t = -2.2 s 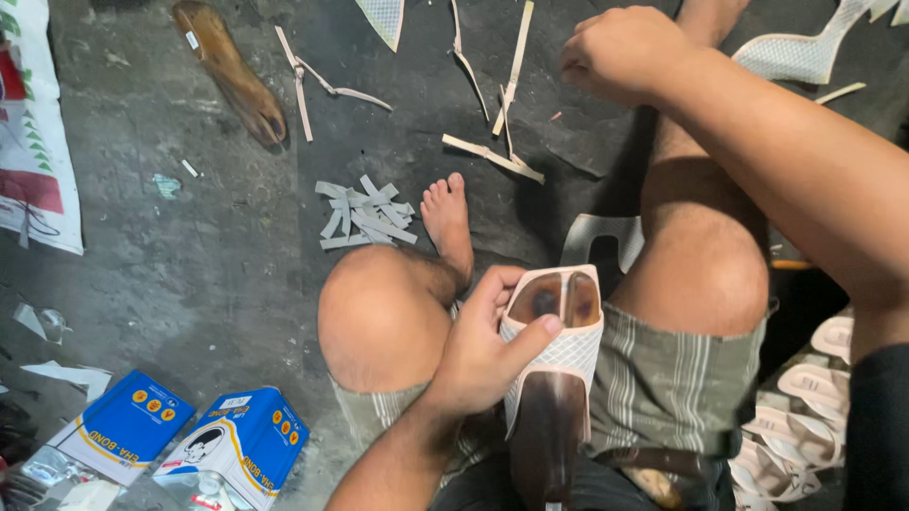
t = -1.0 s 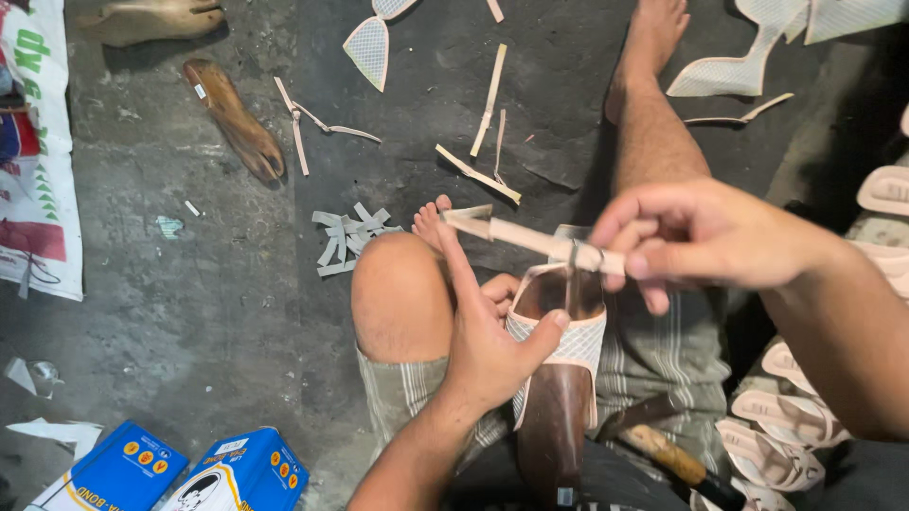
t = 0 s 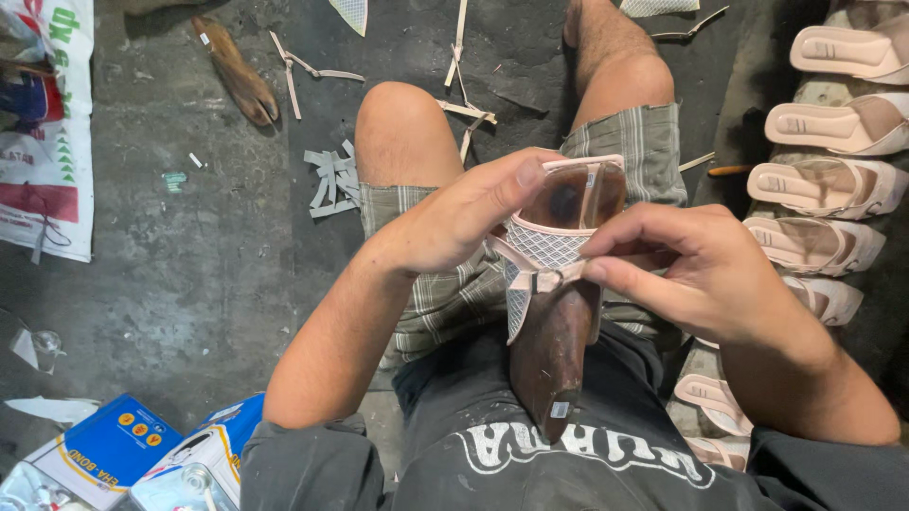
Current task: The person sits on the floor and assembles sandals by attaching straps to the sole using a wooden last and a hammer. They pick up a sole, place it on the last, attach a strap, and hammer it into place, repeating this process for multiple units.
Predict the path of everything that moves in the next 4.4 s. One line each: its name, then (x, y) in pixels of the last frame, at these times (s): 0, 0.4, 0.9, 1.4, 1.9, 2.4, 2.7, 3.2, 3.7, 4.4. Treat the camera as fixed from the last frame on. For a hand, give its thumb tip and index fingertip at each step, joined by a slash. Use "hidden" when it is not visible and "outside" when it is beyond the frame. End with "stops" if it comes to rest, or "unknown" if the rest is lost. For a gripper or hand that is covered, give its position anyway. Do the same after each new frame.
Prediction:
dark brown wooden shoe last: (557, 312) (552, 313) (555, 312) (552, 322) (551, 336) (574, 335) (581, 350) (595, 348) (597, 352) (616, 392)
pink sandal with mesh upper: (547, 253) (547, 265) (551, 261) (549, 290) (547, 303) (577, 294) (579, 288) (584, 299) (586, 303) (600, 364)
wide pink buckle strap: (551, 278) (567, 258) (563, 262) (578, 276) (570, 294) (585, 292) (571, 285) (569, 279) (575, 285) (604, 355)
left hand: (538, 180)/(584, 181) (558, 261)/(585, 177) (554, 286)/(591, 173) (510, 307)/(539, 199) (504, 317)/(535, 224) (559, 324)/(590, 197) (585, 313)/(555, 217) (538, 258)/(536, 270) (541, 260)/(544, 267) (601, 313)/(693, 303)
right hand: (602, 270)/(597, 255) (607, 263)/(615, 252) (611, 274)/(617, 256) (629, 268)/(626, 262) (606, 264)/(602, 249) (628, 279)/(581, 251) (659, 240)/(639, 209) (666, 226)/(648, 215) (669, 233)/(652, 223) (696, 325)/(662, 281)

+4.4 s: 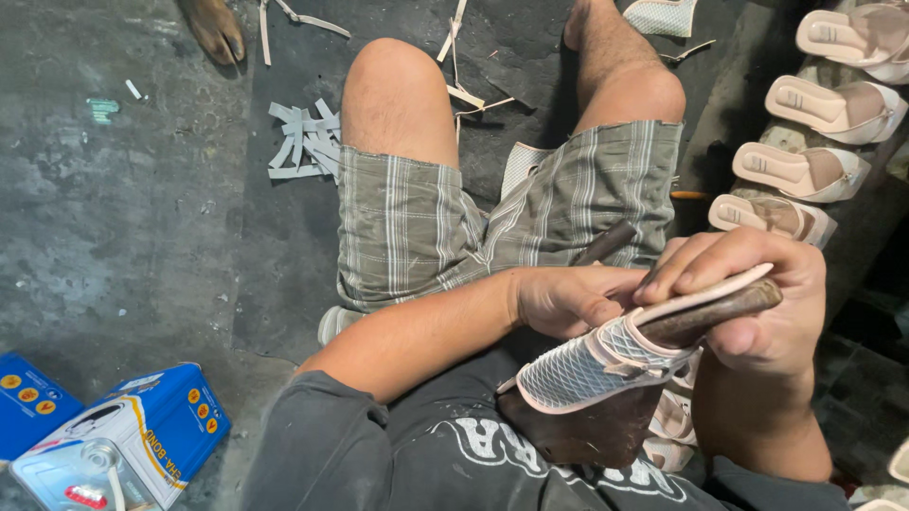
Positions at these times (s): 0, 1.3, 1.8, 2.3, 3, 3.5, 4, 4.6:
dark brown wooden shoe last: (618, 390) (429, 137) (362, 110) (334, 91) (575, 234) (626, 279) (626, 330) (615, 247)
pink sandal with mesh upper: (604, 362) (429, 82) (367, 64) (341, 49) (600, 199) (659, 243) (664, 298) (629, 208)
wide pink buckle strap: (635, 355) (425, 61) (362, 51) (336, 28) (605, 188) (669, 233) (678, 287) (635, 190)
narrow pink buckle strap: hidden hidden (584, 274) (568, 270) (617, 259) (609, 317) (596, 397) hidden
left hand: (603, 311)/(678, 309) (375, 122)/(458, 176) (290, 93)/(413, 108) (355, 134)/(367, 139) (554, 190)/(588, 246) (621, 228)/(638, 293) (622, 272)/(644, 342) (576, 210)/(630, 255)
right hand: (736, 332)/(687, 287) (631, 335)/(633, 331) (582, 257)/(581, 260) (560, 274)/(566, 264) (607, 275)/(604, 276) (611, 356)/(602, 361) (625, 290)/(624, 277) (616, 310)/(606, 272)

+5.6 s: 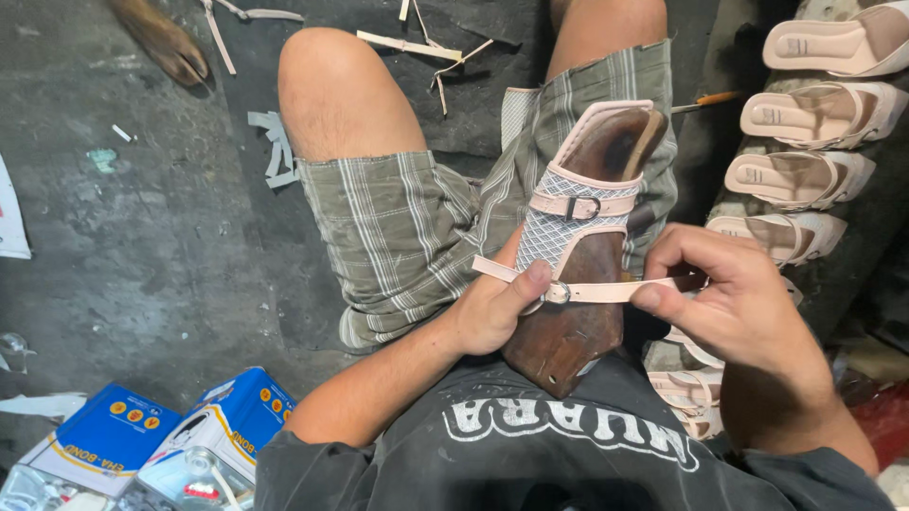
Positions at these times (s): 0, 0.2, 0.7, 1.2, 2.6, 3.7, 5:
dark brown wooden shoe last: (587, 263) (597, 269) (639, 278) (651, 293) (487, 268) hidden (507, 193)
pink sandal with mesh upper: (571, 227) (582, 232) (629, 228) (651, 247) (500, 247) (432, 427) (524, 126)
wide pink buckle strap: (579, 207) (596, 211) (656, 196) (690, 210) (497, 222) (454, 367) (589, 149)
narrow pink buckle strap: (575, 291) (571, 296) (610, 286) (638, 300) (520, 309) (524, 350) (490, 129)
wooden-handled hammer: (633, 244) (633, 244) (633, 244) (633, 244) (633, 244) (633, 244) (839, 365)
left hand: (542, 266)/(558, 210) (535, 265)/(568, 219) (524, 276)/(529, 276) (536, 276)/(547, 285) (472, 333)/(506, 235) (495, 385)/(553, 304) (444, 116)/(416, 98)
right hand: (628, 294)/(647, 281) (641, 304)/(636, 300) (687, 299)/(680, 298) (700, 315)/(680, 305) (572, 300)/(583, 293) (548, 373)/(508, 274) (722, 347)/(727, 295)

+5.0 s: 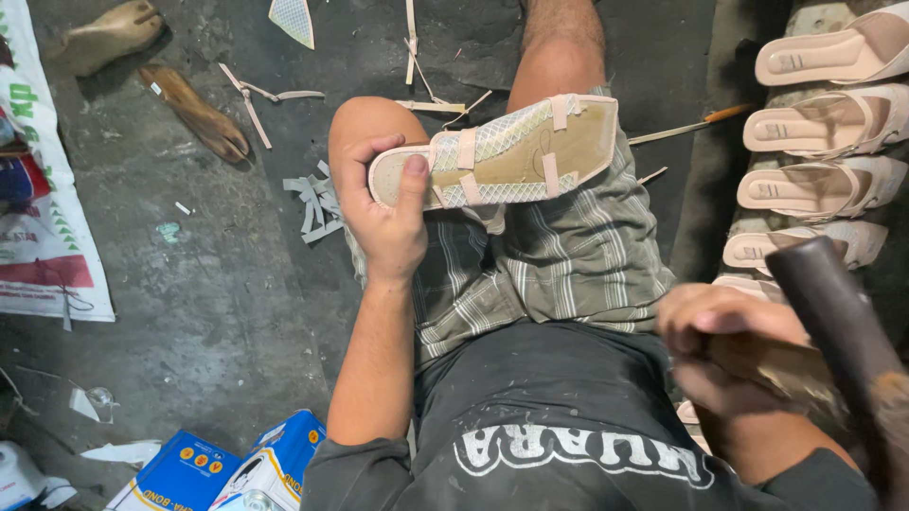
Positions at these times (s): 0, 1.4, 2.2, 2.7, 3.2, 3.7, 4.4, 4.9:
dark brown wooden shoe last: (491, 219) (481, 216) (444, 170) (444, 170) (444, 170) (461, 196) (484, 231) (490, 224)
pink sandal with mesh upper: (500, 156) (508, 149) (549, 138) (549, 138) (549, 138) (522, 151) (530, 142) (513, 135)
wide pink buckle strap: (551, 173) (552, 169) hidden hidden (539, 159) (567, 111) (586, 101) (574, 92)
narrow pink buckle strap: (467, 163) (482, 158) (515, 142) (515, 142) (515, 142) (497, 150) (499, 138) (482, 131)
wooden-handled hammer: (810, 362) (683, 329) (624, 198) (711, 181) (630, 181) (729, 121) (587, 244) (629, 225)
flat grey strip: hidden hidden hidden (365, 209) (348, 180) (528, 196) (526, 163) (516, 156)
left hand: (415, 160)/(392, 147) (417, 158)/(395, 143) (339, 158)/(336, 147) (397, 208)/(385, 201) (321, 221)/(303, 217) (426, 197)/(388, 154) (468, 173)/(403, 144) (459, 169)/(398, 147)
right hand: (686, 351)/(683, 300) (632, 293)/(598, 306) (617, 260)/(600, 247) (688, 211)/(665, 215) (527, 240)/(554, 212) (602, 176)/(642, 173) (568, 268)/(567, 253) (608, 253)/(596, 248)

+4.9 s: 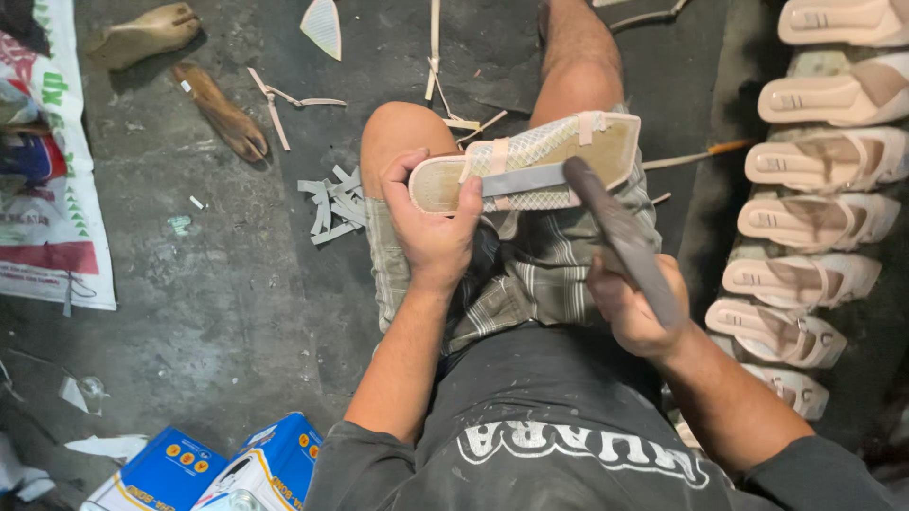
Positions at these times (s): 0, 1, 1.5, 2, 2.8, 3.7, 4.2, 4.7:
dark brown wooden shoe last: (498, 240) (514, 223) (507, 315) (537, 310) (537, 310) (524, 331) (554, 237) (575, 316)
pink sandal with mesh upper: (525, 163) (482, 206) (336, 154) (651, 70) hidden hidden hidden hidden
wide pink buckle strap: (585, 129) (479, 203) (286, 143) outside hidden hidden hidden hidden
narrow pink buckle strap: (498, 156) (546, 257) (378, 194) (618, 180) hidden hidden hidden hidden
wooden-handled hammer: (625, 253) (639, 288) (645, 304) stops
flat pink sandal sole: hidden hidden hidden hidden hidden (410, 229) (491, 179) (570, 205)
left hand: (477, 185)/(424, 159) (398, 273)/(503, 147) (201, 181)/(289, 92) (538, 147)/(550, 102) (556, 133)/(549, 114) (392, 220)/(430, 174) (480, 234)/(539, 187) (528, 229)/(629, 248)
right hand: (604, 275)/(593, 271) (559, 309)/(587, 237) (583, 376)/(542, 325) (764, 395)/(874, 297) outside (565, 399)/(542, 335) (624, 297)/(630, 241) (659, 208)/(652, 171)

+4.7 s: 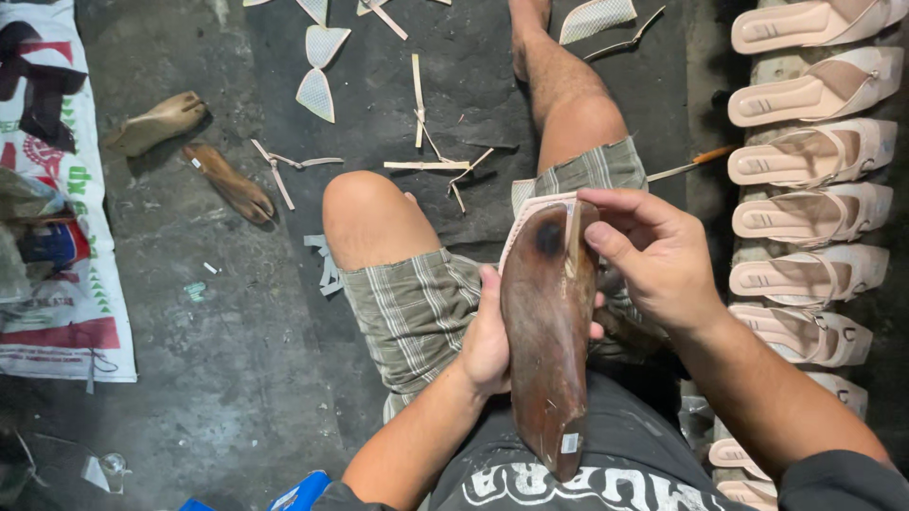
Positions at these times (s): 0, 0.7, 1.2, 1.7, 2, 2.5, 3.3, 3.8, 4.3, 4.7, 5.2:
dark brown wooden shoe last: (548, 338) (505, 313) (456, 297) (453, 291) (480, 288) (544, 335) (514, 331) (533, 324) (558, 391) (536, 340) (540, 335)
flat pink sandal sole: (514, 238) (503, 190) (454, 216) (453, 214) (475, 193) (547, 211) (532, 214) (534, 222) (525, 223) (518, 223) (536, 215)
white U-shaped mesh upper: (599, 17) (592, 54) (588, 75) (622, 43) (658, 11) (681, 209) (733, 184) (582, 438) (490, 370) (531, 307) (548, 296)
left hand: (479, 266)/(579, 270) (495, 236)/(486, 224) (444, 244)/(437, 240) (440, 245)/(434, 236) (464, 234)/(455, 212) (538, 286)/(539, 231) (509, 290)/(501, 237) (531, 291)/(528, 236) (520, 299)/(537, 256) (514, 300)/(515, 241) (508, 294)/(519, 239)
right hand: (593, 232)/(583, 198) (591, 145)/(588, 135) (578, 62)/(583, 50) unknown

